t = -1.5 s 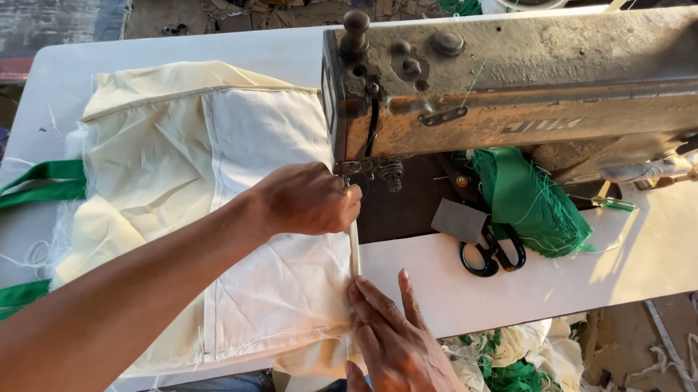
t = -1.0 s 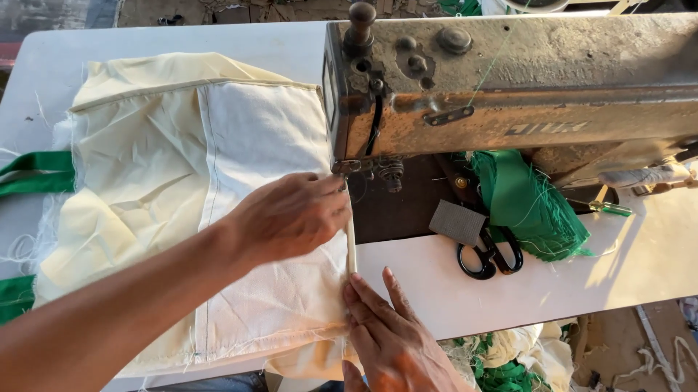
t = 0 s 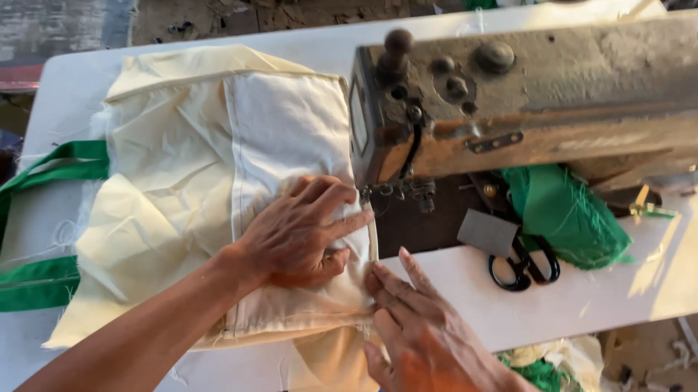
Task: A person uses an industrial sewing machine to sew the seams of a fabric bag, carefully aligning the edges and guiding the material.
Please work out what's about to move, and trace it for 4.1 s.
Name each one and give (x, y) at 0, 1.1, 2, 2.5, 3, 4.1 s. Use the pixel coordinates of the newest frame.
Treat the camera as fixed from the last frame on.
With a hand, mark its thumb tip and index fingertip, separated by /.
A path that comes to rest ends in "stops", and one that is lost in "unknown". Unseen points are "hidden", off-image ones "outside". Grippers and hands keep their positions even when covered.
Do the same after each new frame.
cream and white fabric bag with green handles: (227, 198) (225, 180) (223, 166) (225, 160) (231, 159) (222, 133)
left hand: (347, 252)/(368, 212) (344, 231)/(359, 215) (370, 242)/(361, 229) (370, 258)/(370, 246) (365, 254)/(370, 239) (358, 221)/(369, 205)
right hand: (365, 341)/(387, 330) (338, 323)/(369, 256) (335, 305)/(354, 242) (386, 257)/(373, 243) (371, 262)/(377, 234) (375, 224)/(375, 212)

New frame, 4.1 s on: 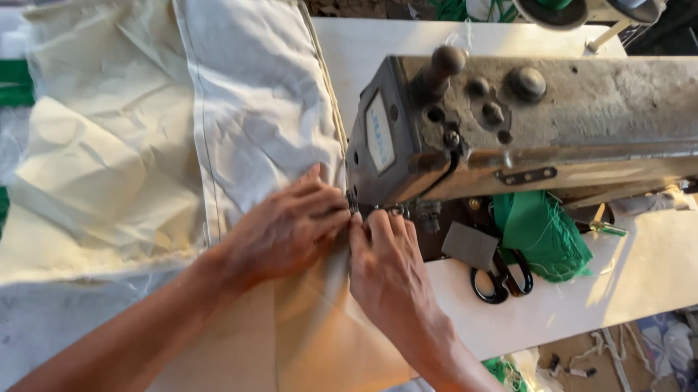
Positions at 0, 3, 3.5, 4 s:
cream and white fabric bag with green handles: (194, 125) (202, 110) (79, 321) (217, 270)
left hand: (343, 232)/(355, 215) (74, 207)/(83, 196) outside outside
right hand: (361, 236)/(360, 222) outside/(340, 375) (295, 385)/(271, 332) (213, 329)/(227, 258)

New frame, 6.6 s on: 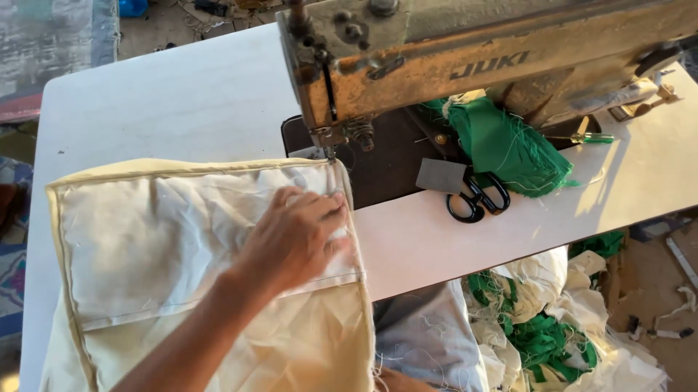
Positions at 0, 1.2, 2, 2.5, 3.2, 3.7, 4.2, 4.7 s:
cream and white fabric bag with green handles: (218, 310) (212, 305) (215, 306) (214, 307) (210, 307) (228, 304) (227, 292) (231, 316)
left hand: (347, 237)/(346, 212) (331, 229)/(332, 191) (331, 232)/(329, 176) (335, 232)/(329, 179) (342, 259)/(344, 225) (383, 366)/(380, 321) outside outside/(342, 359)
right hand: (426, 375)/(430, 380) (346, 181)/(345, 167) (345, 193)/(332, 167) (345, 197)/(332, 168) (371, 260)/(377, 257) (377, 342)/(372, 341) (398, 375)/(409, 351) outside

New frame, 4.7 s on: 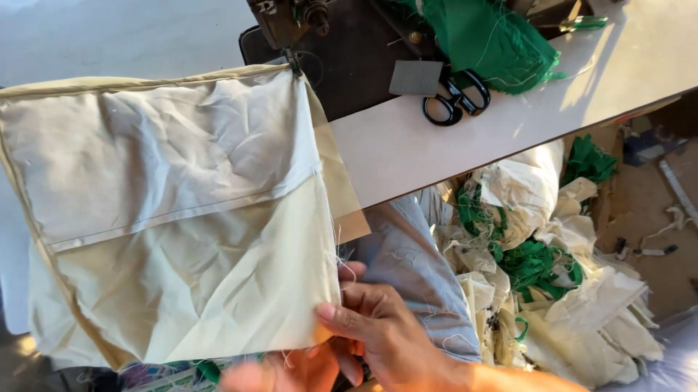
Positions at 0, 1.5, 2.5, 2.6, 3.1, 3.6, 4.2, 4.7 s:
cream and white fabric bag with green handles: (185, 218) (188, 217) (189, 219) (188, 217) (188, 218) (188, 217) (187, 217) (221, 215)
left hand: (272, 333)/(314, 265) (350, 286)/(352, 292) (345, 280)/(343, 264) (346, 278)/(343, 265) (357, 281)/(347, 260) (353, 280)/(339, 256) (357, 281)/(341, 249) (373, 277)/(361, 253)
right hand: (319, 306)/(327, 336) (362, 293)/(374, 317) (356, 289)/(371, 308) (356, 289)/(372, 310) (367, 296)/(391, 312) (386, 253)/(370, 261) (349, 250)/(351, 263) (370, 252)/(377, 235)

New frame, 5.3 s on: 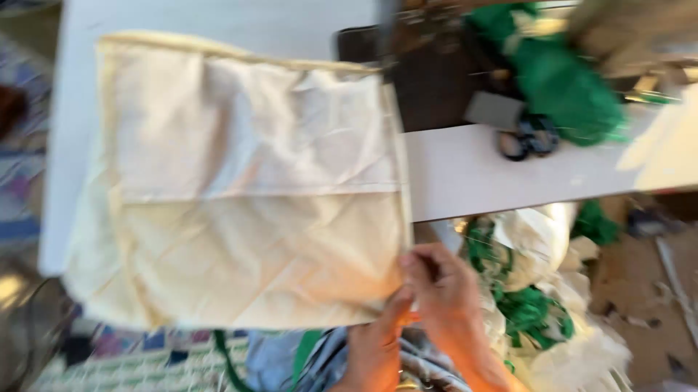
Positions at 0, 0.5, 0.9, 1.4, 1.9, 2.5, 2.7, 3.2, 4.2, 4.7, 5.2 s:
right hand: (410, 259)/(404, 263) (411, 256)/(409, 258) (417, 260)/(416, 232) (418, 262)/(418, 233) (412, 263)/(412, 225) (408, 263)/(411, 225) (408, 263)/(411, 224) (409, 265)/(409, 225) (414, 260)/(405, 227) (413, 261)/(399, 227) (423, 242)/(405, 212)

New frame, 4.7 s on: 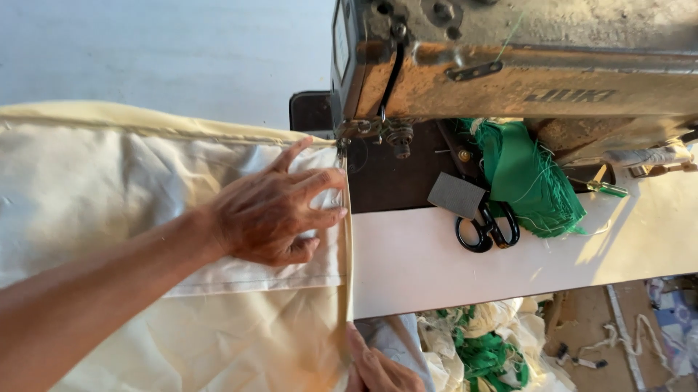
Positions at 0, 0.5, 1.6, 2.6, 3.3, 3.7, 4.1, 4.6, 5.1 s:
cream and white fabric bag with green handles: (174, 294) (179, 280) (175, 235) (173, 217) (171, 220) (175, 219) (178, 207) (182, 165) (191, 118)
left hand: (314, 243)/(340, 217) (315, 228)/(342, 201) (340, 208)/(331, 202) (344, 223)/(318, 238) (308, 241)/(342, 214) (313, 226)/(341, 197) (313, 201)/(337, 169) (322, 190)/(341, 173) (321, 179)/(335, 162)
right hand: (364, 359)/(350, 325) (375, 341)/(357, 311) (365, 300)/(360, 260) (354, 303)/(352, 267) (347, 309)/(347, 271) (356, 292)/(349, 260) (354, 263)/(352, 231) (354, 235)/(350, 207) (347, 206)/(343, 196)

